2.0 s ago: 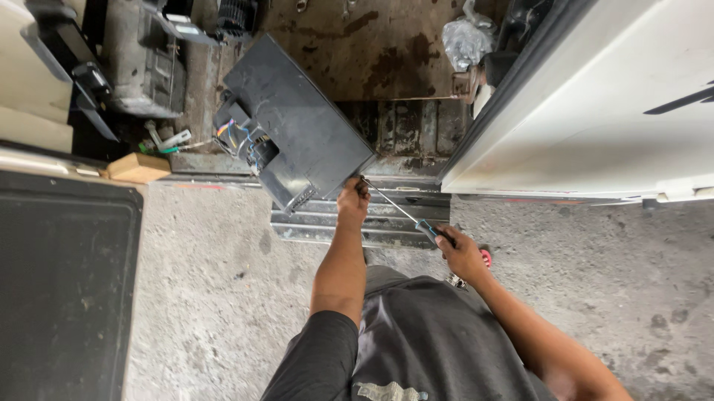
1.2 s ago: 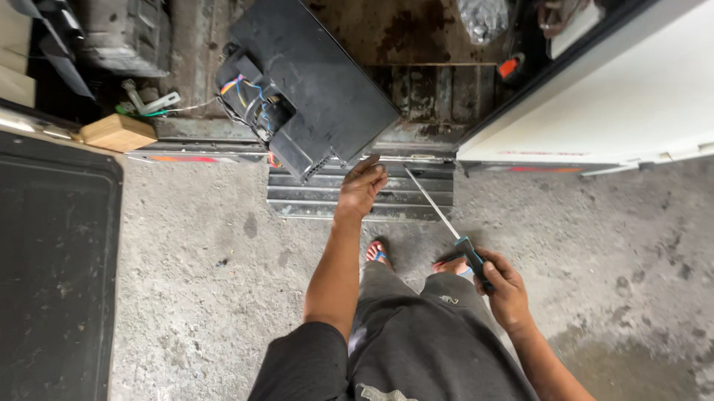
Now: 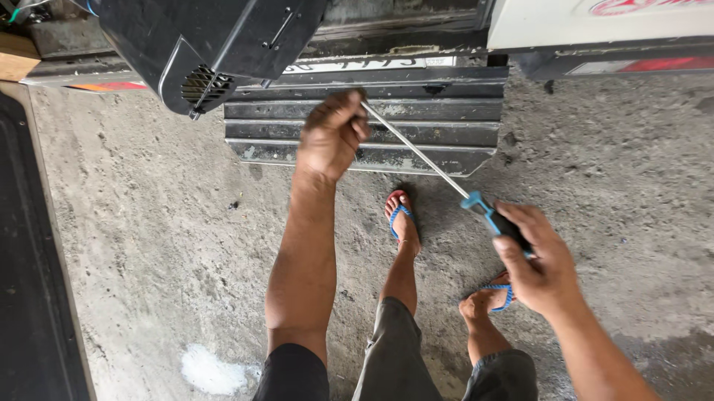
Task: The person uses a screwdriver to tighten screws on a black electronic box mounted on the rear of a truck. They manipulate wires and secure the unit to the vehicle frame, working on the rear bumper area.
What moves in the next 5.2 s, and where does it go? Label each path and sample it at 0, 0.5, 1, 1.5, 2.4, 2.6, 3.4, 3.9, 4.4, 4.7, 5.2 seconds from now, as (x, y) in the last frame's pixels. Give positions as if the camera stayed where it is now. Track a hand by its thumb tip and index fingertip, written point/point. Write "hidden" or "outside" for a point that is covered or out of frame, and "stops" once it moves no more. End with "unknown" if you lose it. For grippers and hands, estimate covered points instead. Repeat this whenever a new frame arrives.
blue and black screwdriver: (473, 202) (393, 164) (394, 164) (412, 151) (415, 155) (428, 169) (422, 112) (419, 90) (424, 88) (427, 81) (423, 77)
small metal screw: hidden hidden hidden (302, 14) (316, 15) (313, 5) outside outside outside outside outside
left hand: (352, 96)/(354, 102) (286, 24)/(301, 18) (295, 19)/(311, 18) (304, 24)/(319, 22) (304, 25)/(313, 27) (309, 30)/(326, 24) outside outside outside outside outside
right hand: (498, 242)/(499, 213) (404, 204)/(410, 172) (404, 206)/(413, 174) (427, 187)/(430, 162) (419, 192)/(434, 170) (435, 206)/(450, 181) (435, 146)/(441, 123) (430, 122)/(434, 100) (438, 118)/(443, 96) (449, 109)/(452, 83) (473, 82)/(448, 98)

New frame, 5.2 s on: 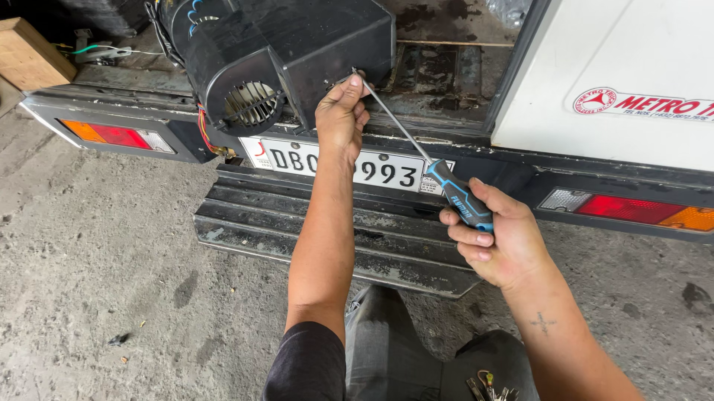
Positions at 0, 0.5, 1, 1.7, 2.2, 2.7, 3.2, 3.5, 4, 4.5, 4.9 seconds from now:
blue and black screwdriver: (435, 168) (428, 163) (443, 149) (440, 136) (442, 138) (429, 144) (422, 145) (421, 145) (404, 147) (406, 154) (399, 156)
left hand: (356, 76)/(364, 75) (358, 72)/(365, 70) (366, 69)/(372, 69) (378, 72)/(399, 85) (383, 76)/(402, 87) (368, 65)/(384, 82) (364, 72)/(381, 81) (360, 66)/(373, 81) (347, 66)/(355, 80) (352, 61)/(358, 81) (351, 56)/(356, 76)
right hand: (477, 178)/(454, 190) (430, 196)/(440, 161) (454, 171)/(462, 152) (467, 169)/(488, 148) (481, 161)/(482, 173) (443, 195)/(463, 153) (457, 171)/(459, 157) (440, 181)/(450, 159) (417, 192)/(434, 163) (413, 195)/(423, 166) (413, 188)/(413, 172)

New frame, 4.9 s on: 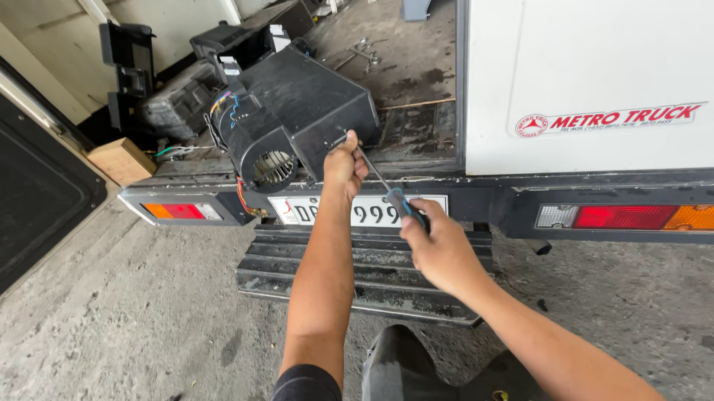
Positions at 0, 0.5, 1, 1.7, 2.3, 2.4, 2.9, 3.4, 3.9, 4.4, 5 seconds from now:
blue and black screwdriver: (394, 196) (405, 175) (403, 177) (400, 173) (396, 172) (402, 164) (404, 178) (414, 170) (408, 166) (414, 160) (425, 234)
left hand: (352, 127)/(358, 141) (351, 118)/(360, 132) (358, 123)/(371, 134) (355, 116)/(368, 128) (354, 115)/(363, 134) (355, 113)/(364, 132) (360, 124)/(369, 135) (375, 123)/(387, 136) (373, 124)/(383, 136) (339, 175)/(343, 166) (334, 167)/(342, 170)
right hand: (407, 221)/(410, 209) (419, 189)/(422, 177) (417, 208)/(425, 177) (410, 182)/(415, 168) (412, 185)/(413, 179) (425, 170)/(422, 183) (410, 205)/(423, 176) (429, 174)/(433, 165) (420, 186)/(422, 166) (422, 183)/(423, 161) (438, 259)/(443, 237)

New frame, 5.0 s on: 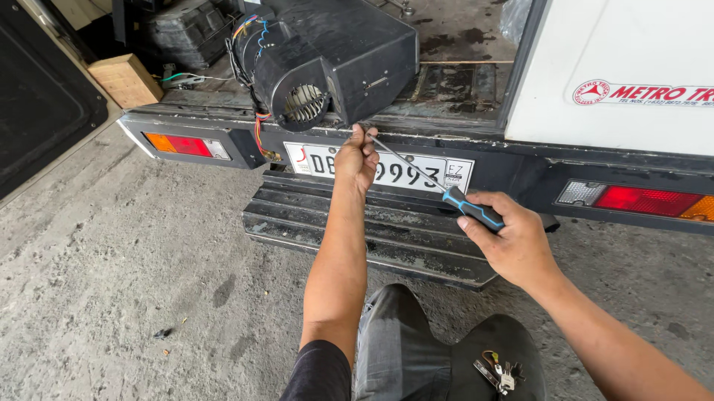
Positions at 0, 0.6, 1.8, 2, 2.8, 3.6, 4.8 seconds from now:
blue and black screwdriver: (451, 195) (467, 191) (435, 168) (431, 163) (460, 183) (475, 210) (475, 199)
left hand: (357, 118)/(365, 123) (379, 116)/(381, 116) (365, 80)/(375, 83) (362, 85)/(374, 82) (378, 100)/(384, 99) (386, 117)/(394, 113) (382, 113)/(388, 113)
right hand: (461, 221)/(468, 200) (478, 217)/(486, 198) (437, 198)/(446, 179) (436, 193)/(443, 173) (465, 210)/(479, 194) (479, 240)/(496, 222) (486, 220)/(493, 204)

